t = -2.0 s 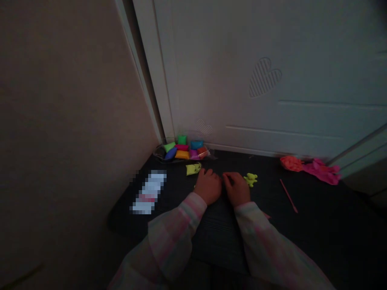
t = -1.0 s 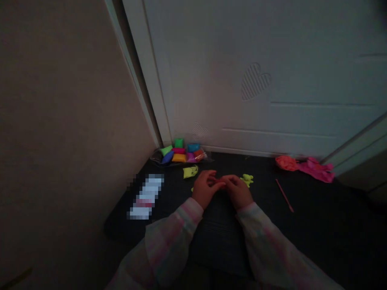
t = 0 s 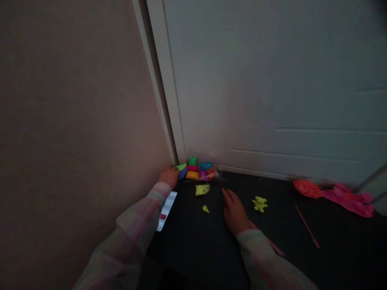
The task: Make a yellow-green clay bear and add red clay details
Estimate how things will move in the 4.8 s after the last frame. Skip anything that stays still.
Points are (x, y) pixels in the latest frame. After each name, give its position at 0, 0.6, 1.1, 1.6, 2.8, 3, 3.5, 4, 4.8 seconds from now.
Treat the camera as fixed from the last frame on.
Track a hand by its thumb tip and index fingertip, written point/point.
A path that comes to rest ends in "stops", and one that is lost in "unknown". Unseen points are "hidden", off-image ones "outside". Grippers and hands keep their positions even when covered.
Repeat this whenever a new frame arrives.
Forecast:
dark brown clay in a small clear bag: (172, 170) (172, 167) (222, 198) (223, 194) (223, 204) (224, 198) (224, 199) (224, 199) (223, 203)
left hand: (177, 176)/(182, 175) (170, 162)/(170, 161) (219, 197)/(218, 189) (226, 201)/(228, 192) (226, 216)/(227, 206) (226, 210)/(225, 195) (228, 207)/(226, 206) (223, 204)/(223, 205) (218, 205)/(224, 196)
right hand: (226, 207)/(221, 190) (227, 206)/(222, 193) (228, 202)/(225, 192) (225, 206)/(223, 196) (229, 208)/(231, 212) (230, 205)/(232, 211) (229, 208)/(228, 211) (226, 208)/(227, 211) (226, 206)/(228, 208)

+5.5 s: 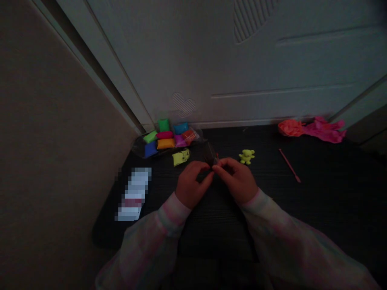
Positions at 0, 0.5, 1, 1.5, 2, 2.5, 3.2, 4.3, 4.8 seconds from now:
dark brown clay in a small clear bag: (206, 155) (206, 154) (205, 160) (204, 158) (205, 159) (206, 162) (208, 168) (211, 177) (207, 172)
left hand: (211, 173)/(210, 171) (208, 173)/(209, 171) (206, 173)/(207, 175) (208, 174)/(209, 175) (211, 176)/(211, 172) (211, 176)/(208, 182) (211, 179)/(209, 187) (222, 197)/(216, 166) (218, 183)/(209, 163)
right hand: (213, 168)/(216, 171) (210, 171)/(212, 173) (213, 172)/(212, 174) (211, 172)/(210, 173) (213, 171)/(211, 174) (213, 172)/(212, 176) (213, 174)/(215, 181) (219, 173)/(224, 179) (217, 173)/(213, 170)

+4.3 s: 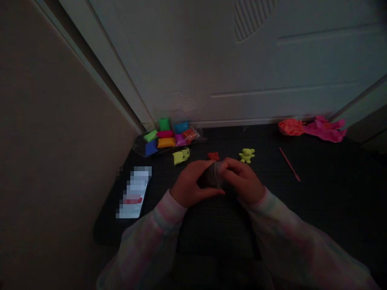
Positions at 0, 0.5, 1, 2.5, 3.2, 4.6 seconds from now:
dark brown clay in a small clear bag: (211, 176) (207, 170) (209, 171) (203, 164) stops
left hand: (222, 195)/(216, 164) (218, 181)/(209, 162) (217, 179)/(212, 164) (212, 174)/(203, 156) (210, 172)/(200, 155) (211, 173)/(199, 155)
right hand: (219, 171)/(224, 177) (217, 171)/(213, 168) (212, 173)/(210, 169) (222, 162)/(222, 159) (245, 162)/(234, 166) (259, 159)/(268, 176)

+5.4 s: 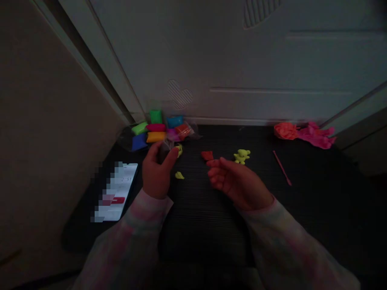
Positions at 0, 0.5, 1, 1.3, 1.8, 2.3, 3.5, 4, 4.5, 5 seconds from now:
dark brown clay in a small clear bag: (165, 151) (160, 150) (167, 158) (180, 159) (191, 163) (204, 168) (197, 171) stops
left hand: (176, 148)/(171, 143) (171, 147)/(166, 140) (163, 144)/(166, 143) (177, 149)/(178, 145) (187, 156)/(187, 150) (205, 171)/(207, 157) (207, 181)/(206, 164) (204, 179)/(205, 164) (204, 181)/(205, 165) (206, 184)/(204, 170)
right hand: (219, 159)/(209, 165) (204, 180)/(194, 180) (199, 177)/(193, 179) (197, 182)/(197, 184) (202, 175)/(205, 177) (209, 165)/(208, 165) (212, 170)/(211, 168) (210, 172)/(204, 167) (206, 176)/(199, 170) (205, 177)/(202, 174)

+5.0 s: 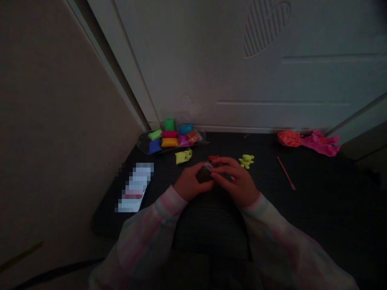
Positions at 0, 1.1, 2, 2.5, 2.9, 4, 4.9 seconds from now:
left hand: (214, 183)/(212, 171) (216, 181)/(214, 172) (210, 168)/(210, 160) (210, 169)/(212, 163) (211, 172)/(213, 167) (206, 169)/(205, 168) (209, 171)/(210, 169)
right hand: (213, 176)/(210, 173) (213, 173)/(212, 170) (220, 168)/(217, 166) (221, 169)/(219, 170) (218, 172)/(214, 169) (221, 169)/(216, 169) (218, 172)/(213, 170)

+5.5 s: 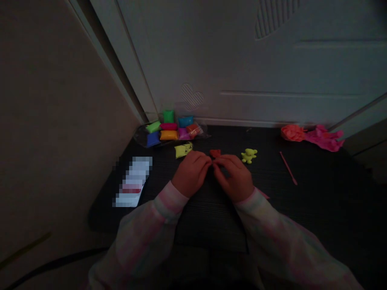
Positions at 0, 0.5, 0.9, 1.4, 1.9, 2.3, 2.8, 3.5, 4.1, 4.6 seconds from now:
dark brown clay in a small clear bag: (210, 168) (211, 165) (212, 164) (210, 158) (187, 143) hidden hidden (142, 134) stops
left hand: (210, 165)/(211, 164) (210, 164)/(210, 162) (206, 161)/(206, 162) (212, 166)/(207, 151) (193, 150)/(189, 139) (148, 131)/(148, 125) (155, 134)/(156, 133) (221, 154)/(222, 154) (222, 162)/(225, 162) (222, 162)/(225, 161)
right hand: (216, 167)/(212, 164) (216, 165)/(213, 164) (221, 162)/(217, 161) (226, 158)/(222, 158) (222, 160)/(221, 150) (221, 160)/(217, 153) (209, 179)/(206, 181) (226, 169)/(226, 162) (238, 170)/(236, 164) (230, 178)/(229, 171)

